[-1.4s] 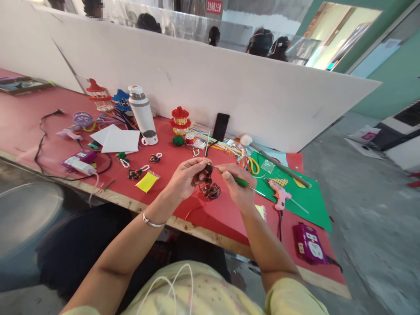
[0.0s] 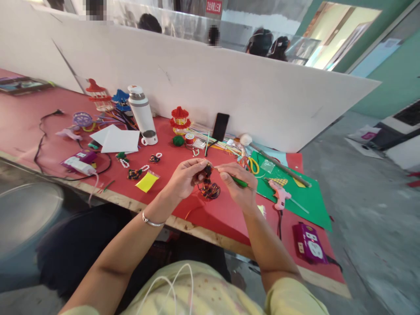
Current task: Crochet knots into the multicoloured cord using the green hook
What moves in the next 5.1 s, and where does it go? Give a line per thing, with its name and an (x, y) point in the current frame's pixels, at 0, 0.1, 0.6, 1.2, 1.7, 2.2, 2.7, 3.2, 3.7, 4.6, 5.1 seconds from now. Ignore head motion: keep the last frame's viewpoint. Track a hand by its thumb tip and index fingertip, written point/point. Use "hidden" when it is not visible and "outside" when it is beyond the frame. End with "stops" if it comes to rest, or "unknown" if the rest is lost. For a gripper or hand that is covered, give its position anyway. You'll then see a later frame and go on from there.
multicoloured crocheted cord: (204, 176) (205, 176) (209, 178) (207, 175) (204, 180) (206, 176) (204, 174) (204, 178) (203, 183) (205, 185) (205, 179)
left hand: (209, 161)/(208, 168) (209, 161)/(209, 168) (215, 168)/(216, 161) (217, 165)/(214, 155) (214, 167)/(212, 162) (213, 164)/(213, 159) (212, 164)/(211, 152) (210, 166)/(210, 156) (209, 172)/(214, 163) (216, 174)/(218, 165) (214, 169)/(212, 159)
right hand: (220, 174)/(218, 172) (220, 174)/(217, 172) (222, 174)/(218, 168) (218, 175)/(217, 169) (223, 175)/(221, 169) (229, 167)/(222, 164) (228, 166)/(221, 164) (226, 170)/(221, 166) (226, 182)/(224, 175) (227, 174)/(222, 170) (227, 169)/(221, 165)

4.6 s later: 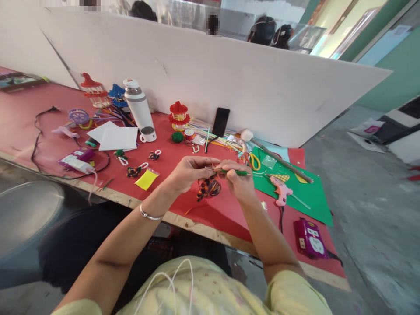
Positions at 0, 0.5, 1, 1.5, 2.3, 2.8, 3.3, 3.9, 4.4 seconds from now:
green crochet hook: (237, 172) (237, 170) (233, 174) (235, 171) (239, 162) (230, 180) (243, 171) (232, 177) (226, 181)
multicoloured crocheted cord: (205, 183) (206, 177) (202, 172) (206, 173) (202, 178) (206, 171) (198, 184) (197, 176) (202, 175)
left hand: (217, 172)/(219, 162) (215, 166)/(212, 156) (213, 166)/(211, 154) (213, 163)/(212, 158) (210, 170)/(212, 167) (209, 161)/(209, 156) (209, 176)/(212, 170) (215, 164)/(213, 153) (214, 159)/(212, 153)
right hand: (229, 171)/(223, 168) (228, 166)/(222, 162) (218, 171)/(215, 165) (226, 166)/(221, 163) (227, 167)/(220, 169) (214, 178)/(211, 169) (229, 174)/(221, 177) (218, 175)/(214, 166) (212, 173)/(213, 165)

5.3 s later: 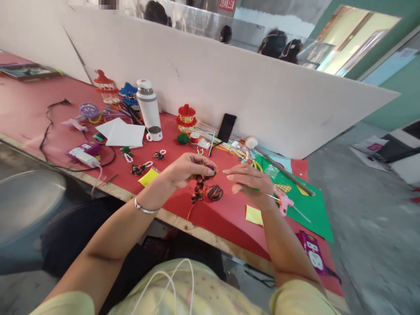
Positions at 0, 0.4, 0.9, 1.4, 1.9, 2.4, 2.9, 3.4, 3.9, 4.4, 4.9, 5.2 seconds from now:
green crochet hook: (249, 186) (250, 186) (252, 187) (256, 185) (243, 180) (237, 175) (235, 178) (244, 184) (251, 184) (244, 179) (243, 174) (243, 171)
multicoloured crocheted cord: (200, 183) (201, 187) (203, 184) (207, 181) (210, 174) (206, 179) (205, 177) (200, 181) (197, 186) (211, 181) (218, 179) (219, 177)
left hand: (215, 174)/(215, 169) (214, 179)/(216, 174) (215, 176)/(217, 170) (217, 173)/(217, 169) (224, 170)/(222, 158) (221, 166)/(217, 156) (213, 164)/(212, 156) (212, 170)/(213, 161) (213, 177)/(216, 170) (223, 173)/(222, 163) stops
right hand: (230, 191)/(228, 179) (234, 194)/(229, 183) (234, 186)/(230, 180) (241, 178)/(235, 176) (232, 172)/(227, 168) (226, 168)/(222, 165) (227, 172)/(221, 167) (227, 183)/(225, 174) (236, 186)/(231, 179) (236, 174)/(230, 168) (235, 165)/(229, 164) (235, 164)/(228, 162)

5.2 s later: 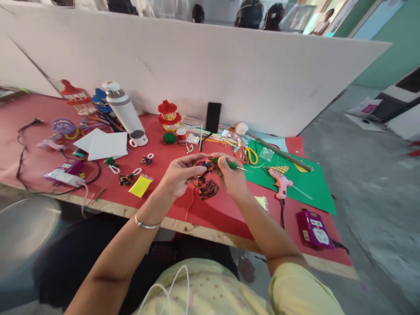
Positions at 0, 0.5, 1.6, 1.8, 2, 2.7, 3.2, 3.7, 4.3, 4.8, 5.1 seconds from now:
green crochet hook: (229, 164) (216, 155) (209, 154) (208, 153) (208, 154) (208, 155) (209, 156) (210, 157) (210, 158) (216, 163) (216, 168)
multicoloured crocheted cord: (203, 174) (199, 170) (197, 172) (197, 172) (197, 172) (196, 174) (196, 174) (196, 175) (195, 175) (191, 171) (187, 167)
left hand: (207, 169)/(205, 157) (202, 158)/(200, 157) (199, 157)/(197, 159) (199, 158)/(197, 159) (199, 158)/(197, 160) (197, 159)/(198, 162) (198, 159)/(198, 161) (198, 158)/(198, 161) (199, 158)/(199, 161) (199, 160)/(198, 151) (199, 162)/(197, 148)
right hand: (217, 157)/(211, 156) (208, 160)/(206, 158) (203, 160)/(206, 158) (202, 160)/(205, 159) (203, 160)/(206, 159) (203, 161)/(204, 160) (201, 162)/(204, 161) (201, 161)/(204, 162) (200, 161)/(202, 163) (204, 162)/(202, 158) (203, 165)/(200, 159)

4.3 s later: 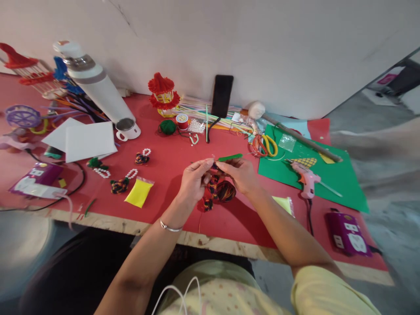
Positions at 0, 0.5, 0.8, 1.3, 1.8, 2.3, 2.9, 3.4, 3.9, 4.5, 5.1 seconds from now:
green crochet hook: (229, 158) (246, 172) (251, 185) (276, 206) (305, 202) (262, 220) (285, 213) (260, 215) (279, 226) (316, 244) (311, 227)
multicoloured crocheted cord: (211, 183) (209, 185) (205, 184) (215, 228) (199, 223) (207, 226) (204, 226) (197, 209) (200, 215) (199, 230) (209, 237)
left hand: (215, 161)/(214, 163) (222, 170)/(217, 154) (226, 178)/(219, 153) (232, 211)/(227, 184) (220, 201)/(222, 195) (217, 206)/(215, 190) (221, 213)/(221, 189) (229, 189)/(221, 171) (225, 197)/(219, 171) (222, 214)/(222, 186) (234, 216)/(235, 194)
right hand: (216, 164)/(217, 164) (226, 170)/(223, 163) (229, 178)/(223, 170) (263, 203)/(243, 184) (267, 213)/(247, 206) (230, 211)/(220, 222) (276, 212)/(249, 206) (235, 203)/(226, 196) (246, 217)/(236, 208) (278, 240)/(254, 234) (295, 232)/(261, 219)

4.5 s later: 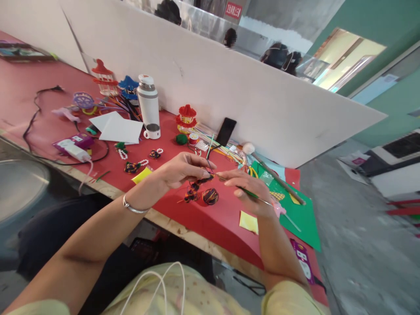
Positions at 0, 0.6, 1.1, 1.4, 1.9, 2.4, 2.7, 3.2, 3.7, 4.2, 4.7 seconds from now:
green crochet hook: (247, 192) (248, 189) (230, 194) (240, 188) (250, 192) (254, 191) (252, 184) (244, 190) (245, 188) (238, 186) (246, 189)
multicoloured crocheted cord: (196, 186) (200, 190) (209, 179) (212, 184) (204, 187) (212, 186) (214, 178) (218, 177) (210, 168) (208, 167) (205, 183)
left hand: (211, 177)/(214, 168) (216, 180)/(219, 173) (221, 169)/(219, 158) (219, 174)/(220, 165) (216, 177)/(218, 171) (223, 176)/(223, 170) (227, 163)/(225, 154) (229, 162)/(224, 158) (227, 163)/(222, 146) (228, 166)/(223, 149) (223, 169)/(223, 157)
right hand: (233, 192)/(223, 185) (241, 189)/(229, 185) (219, 183)/(221, 174) (227, 187)/(225, 176) (233, 194)/(229, 184) (241, 191)/(236, 182) (243, 181)/(237, 173) (230, 182)/(231, 172) (233, 178)/(231, 170) (226, 177)/(224, 169) (228, 189)/(229, 176)

